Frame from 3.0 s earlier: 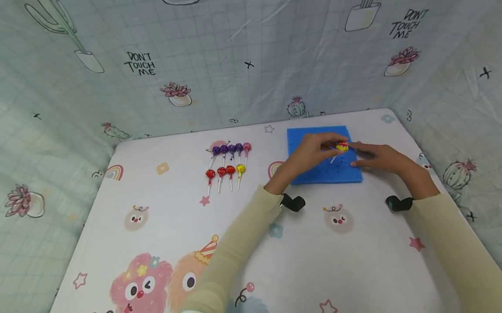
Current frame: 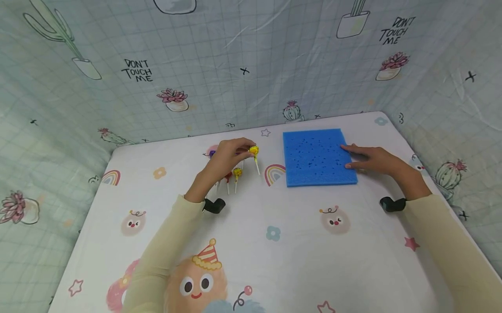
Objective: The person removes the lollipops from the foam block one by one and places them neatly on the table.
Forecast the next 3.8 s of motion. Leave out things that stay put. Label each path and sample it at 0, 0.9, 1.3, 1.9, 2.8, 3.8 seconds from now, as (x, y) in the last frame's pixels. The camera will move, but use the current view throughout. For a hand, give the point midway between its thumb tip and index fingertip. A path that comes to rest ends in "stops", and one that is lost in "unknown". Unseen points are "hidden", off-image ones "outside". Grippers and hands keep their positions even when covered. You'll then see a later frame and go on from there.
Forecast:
yellow lollipop: (255, 154) (243, 165) (246, 167) (248, 170) (246, 172) (244, 172)
left hand: (253, 152) (243, 163) (245, 164) (247, 168) (245, 169) (243, 169)

